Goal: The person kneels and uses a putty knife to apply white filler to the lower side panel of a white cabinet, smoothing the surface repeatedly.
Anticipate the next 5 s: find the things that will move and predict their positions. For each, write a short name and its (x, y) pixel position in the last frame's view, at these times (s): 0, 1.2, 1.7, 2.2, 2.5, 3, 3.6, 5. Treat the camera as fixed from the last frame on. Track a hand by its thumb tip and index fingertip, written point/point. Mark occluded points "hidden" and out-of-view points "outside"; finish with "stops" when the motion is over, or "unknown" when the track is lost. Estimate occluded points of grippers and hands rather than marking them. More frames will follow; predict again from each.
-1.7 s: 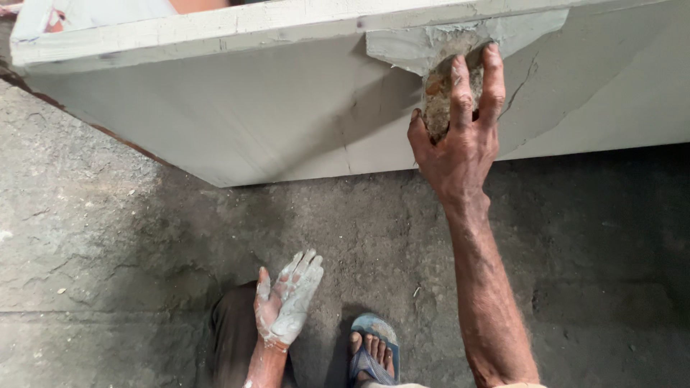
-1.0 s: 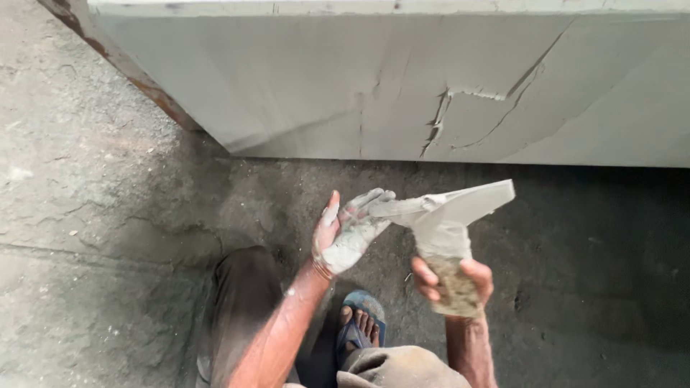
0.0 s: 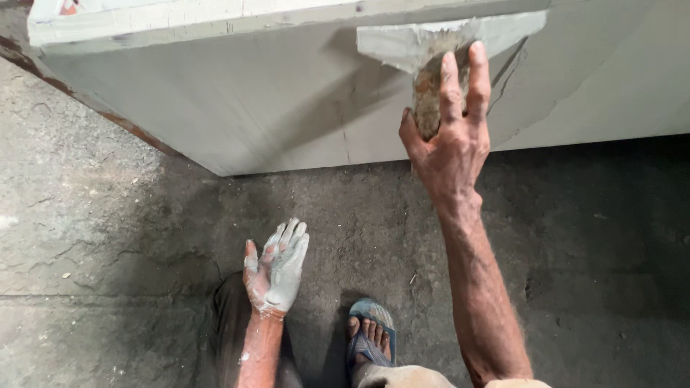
wide putty knife: (442, 65) (403, 163) (429, 235) (334, 253) (400, 243) (386, 270) (446, 247) (566, 90)
left hand: (246, 242)/(284, 223) (242, 262)/(279, 248) (338, 198)/(368, 195) (290, 208)/(319, 190) (299, 185)/(354, 177) (368, 196)/(405, 193) (363, 182)/(401, 196) (327, 269)/(349, 273)
right hand: (410, 112)/(453, 64) (389, 187)/(401, 158) (448, 258)/(424, 227) (355, 296)/(347, 251) (398, 265)/(397, 227) (414, 260)/(372, 254) (478, 255)/(436, 243) (539, 116)/(587, 79)

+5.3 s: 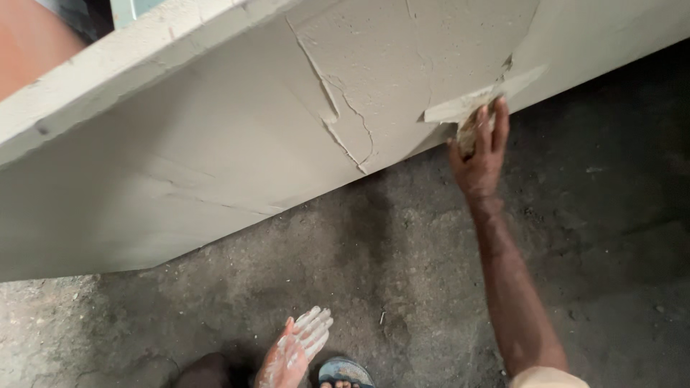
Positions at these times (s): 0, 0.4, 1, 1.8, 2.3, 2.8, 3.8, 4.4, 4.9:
wide putty knife: (474, 114) (412, 157) (372, 234) (421, 131) (411, 43) (413, 71) (324, 307) (392, 63) (384, 57)
left hand: (286, 319)/(318, 311) (273, 326)/(306, 314) (313, 225)/(330, 219) (238, 289)/(280, 256) (236, 311)/(272, 286) (239, 311)/(277, 281) (221, 285)/(270, 240) (235, 315)/(275, 287) (241, 322)/(278, 297)
right hand: (450, 133)/(483, 105) (389, 165)/(428, 148) (369, 279)/(388, 229) (406, 187)/(435, 129) (398, 111)/(416, 35) (402, 132)/(413, 64) (349, 355)/(328, 301) (373, 131)/(400, 68) (375, 123)/(387, 59)

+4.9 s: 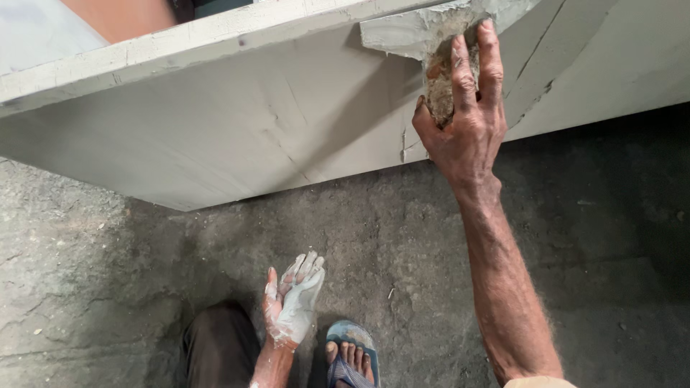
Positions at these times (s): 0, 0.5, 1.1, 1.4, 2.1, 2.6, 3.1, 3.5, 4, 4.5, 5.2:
wide putty knife: (448, 52) (431, 114) (423, 183) (432, 253) (392, 249) (449, 225) (424, 61) (420, 54) (427, 132) (421, 191) (351, 282)
left hand: (269, 271)/(302, 257) (272, 272)/(307, 259) (291, 249)/(322, 231) (337, 223)/(368, 215) (234, 239)/(277, 207) (257, 242)/(306, 221) (261, 278)/(300, 263) (266, 278)/(305, 265) (263, 279)/(301, 266) (278, 244)/(309, 234) (235, 241)/(289, 208)
right hand: (426, 106)/(455, 50) (421, 154)/(434, 114) (415, 212)/(423, 181) (457, 279)/(424, 255) (381, 281)/(377, 242) (458, 244)/(448, 211) (413, 112)/(437, 61) (409, 102)/(431, 46) (414, 157)/(428, 127) (417, 225)/(428, 198) (366, 302)/(359, 263)

